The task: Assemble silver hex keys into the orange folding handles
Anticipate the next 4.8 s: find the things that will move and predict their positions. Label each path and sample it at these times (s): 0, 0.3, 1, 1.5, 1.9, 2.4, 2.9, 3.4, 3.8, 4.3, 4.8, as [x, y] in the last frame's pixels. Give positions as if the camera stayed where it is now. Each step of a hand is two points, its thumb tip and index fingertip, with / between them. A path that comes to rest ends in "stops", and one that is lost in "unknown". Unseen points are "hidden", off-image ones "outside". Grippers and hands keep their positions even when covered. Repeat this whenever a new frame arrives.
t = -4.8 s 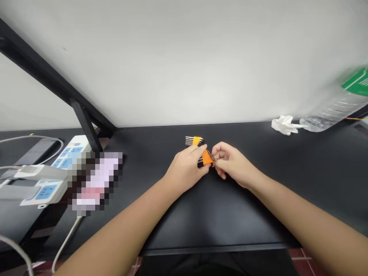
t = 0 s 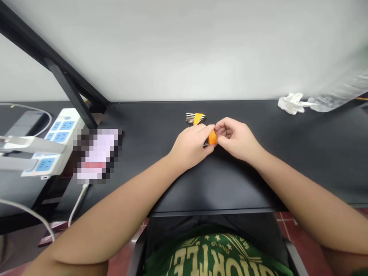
orange hex key holder: [213, 138] [208, 136] [211, 137] [211, 138] [208, 137] [209, 138] [214, 140] [207, 135] [201, 128] [200, 125] [200, 123]
largest silver hex key: [218, 143] [218, 143] [218, 143] [218, 143] [218, 143] [218, 143] [218, 143] [218, 143] [218, 143] [220, 137] [229, 115]
thin silver hex key: hidden hidden hidden [217, 129] [221, 134] [221, 138] [220, 138] [220, 139] hidden hidden hidden
left hand: [212, 142]/[216, 132] [209, 141]/[210, 126] [212, 143]/[213, 129] [212, 144]/[213, 131] [209, 142]/[210, 128] [211, 143]/[212, 128] [216, 147]/[217, 134] [209, 140]/[208, 124] [202, 136]/[206, 118] [203, 132]/[203, 115] [206, 131]/[204, 114]
right hand: [220, 140]/[216, 133] [229, 135]/[223, 132] [221, 135]/[221, 133] [224, 137]/[219, 131] [232, 135]/[227, 134] [230, 136]/[224, 135] [221, 139]/[220, 134] [231, 138]/[227, 139] [223, 147]/[222, 146] [227, 139]/[226, 143] [231, 128]/[226, 133]

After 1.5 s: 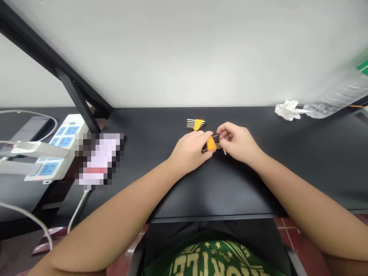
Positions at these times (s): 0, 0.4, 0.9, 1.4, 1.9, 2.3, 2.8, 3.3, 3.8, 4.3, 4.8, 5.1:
orange hex key holder: [211, 144] [208, 143] [209, 143] [214, 146] [207, 141] [201, 134] [200, 132] [200, 130] [201, 130] [203, 132] [204, 132] [206, 134]
largest silver hex key: [218, 149] [218, 149] [218, 149] [218, 149] [218, 149] [218, 149] [219, 144] [227, 125] [229, 126] [228, 125] [232, 126] [229, 131]
thin silver hex key: [217, 136] [221, 140] [220, 144] [220, 144] [219, 145] hidden hidden hidden hidden hidden hidden hidden
left hand: [212, 149]/[213, 137] [209, 148]/[210, 134] [211, 149]/[212, 134] [216, 153]/[217, 140] [209, 146]/[208, 131] [203, 142]/[206, 125] [203, 138]/[203, 122] [206, 137]/[204, 121] [209, 138]/[205, 120] [209, 140]/[206, 122] [210, 141]/[207, 123] [212, 144]/[210, 126]
right hand: [224, 143]/[218, 137] [231, 141]/[227, 140] [229, 142]/[223, 141] [221, 145]/[220, 140] [230, 144]/[226, 145] [222, 152]/[221, 152] [226, 145]/[226, 149] [230, 135]/[226, 139] [231, 134]/[226, 139] [233, 133]/[228, 137] [235, 132]/[228, 137] [225, 139]/[221, 143]

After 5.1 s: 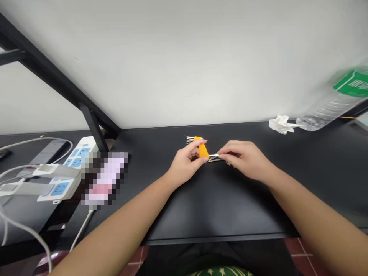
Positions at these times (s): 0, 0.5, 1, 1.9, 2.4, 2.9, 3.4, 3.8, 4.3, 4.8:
orange hex key holder: [203, 151] [207, 161] [200, 152] [202, 153] [203, 155] [206, 159] [200, 155] [202, 156] [202, 157] [207, 159]
largest silver hex key: [214, 156] [212, 164] [206, 158] hidden hidden hidden hidden hidden hidden hidden
medium silver hex key: [215, 158] [215, 158] [215, 158] [215, 158] [215, 158] [215, 158] [215, 158] [219, 166] [213, 159] [212, 162]
left hand: [209, 160]/[207, 143] [206, 166]/[214, 152] [200, 159]/[204, 143] [203, 159]/[204, 144] [203, 161]/[205, 146] [207, 164]/[210, 151] [198, 162]/[205, 147] [200, 163]/[206, 148] [202, 163]/[207, 150] [205, 164]/[209, 151]
right hand: [221, 156]/[218, 159] [214, 159]/[215, 158] [228, 164]/[228, 167] [223, 156]/[222, 159] [225, 157]/[224, 160] [217, 162]/[219, 162] [224, 156]/[222, 158] [229, 164]/[229, 166] [220, 160]/[218, 161] [210, 159]/[212, 162]

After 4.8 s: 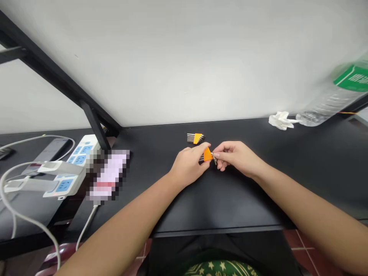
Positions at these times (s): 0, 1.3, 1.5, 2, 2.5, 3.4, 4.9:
small silver hex key: hidden hidden hidden hidden hidden [222, 155] [214, 153]
right hand: [211, 154]/[213, 157] [225, 155]/[222, 157] [222, 154]/[219, 155] [222, 154]/[220, 156] [216, 154]/[217, 155] [227, 160]/[227, 161] [214, 151]/[218, 160]

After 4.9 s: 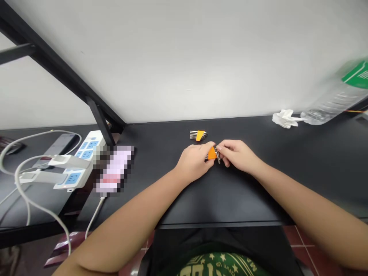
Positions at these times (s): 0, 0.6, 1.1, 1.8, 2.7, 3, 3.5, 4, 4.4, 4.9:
orange hex key holder: [212, 153] [213, 159] [207, 152] [208, 153] [210, 155] [211, 157] [213, 161] [206, 154] [209, 154] [209, 155]
thin silver hex key: hidden hidden [222, 147] [221, 151] [219, 153] [220, 152] [216, 156] hidden hidden hidden
smallest silver hex key: hidden hidden hidden [222, 144] [222, 144] [222, 144] [224, 147] [226, 151] [217, 151] [217, 152]
left hand: [209, 158]/[214, 147] [211, 160]/[215, 152] [207, 158]/[210, 142] [208, 160]/[209, 148] [208, 161]/[211, 149] [209, 162]/[213, 150] [212, 165]/[213, 157] [203, 159]/[212, 147] [207, 160]/[213, 146] [207, 161]/[213, 149]
right hand: [216, 148]/[221, 156] [218, 155]/[225, 163] [230, 149]/[226, 148] [229, 159]/[229, 159] [230, 161]/[226, 159] [222, 154]/[225, 154] [217, 153]/[222, 154] [231, 153]/[231, 155] [223, 154]/[223, 156] [222, 154]/[223, 157]

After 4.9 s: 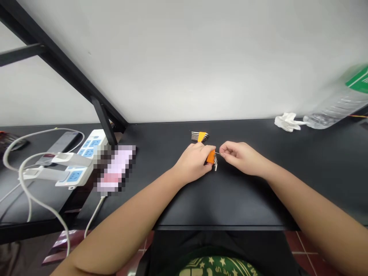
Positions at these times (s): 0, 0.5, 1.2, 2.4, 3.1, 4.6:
orange hex key holder: [211, 156] [212, 158] [214, 154] [235, 135] stops
hex key set in yellow-orange holder: [201, 136] [201, 136] [201, 136] [204, 146] [211, 148] [214, 159]
left hand: [208, 162]/[215, 150] [210, 161]/[217, 150] [214, 160]/[216, 144] [203, 150]/[208, 138] [208, 146]/[209, 147] [214, 164]/[214, 159]
right hand: [224, 156]/[225, 158] [220, 153]/[224, 156] [218, 151]/[212, 146] [223, 148]/[216, 141] [214, 155]/[210, 142] [216, 153]/[218, 157]

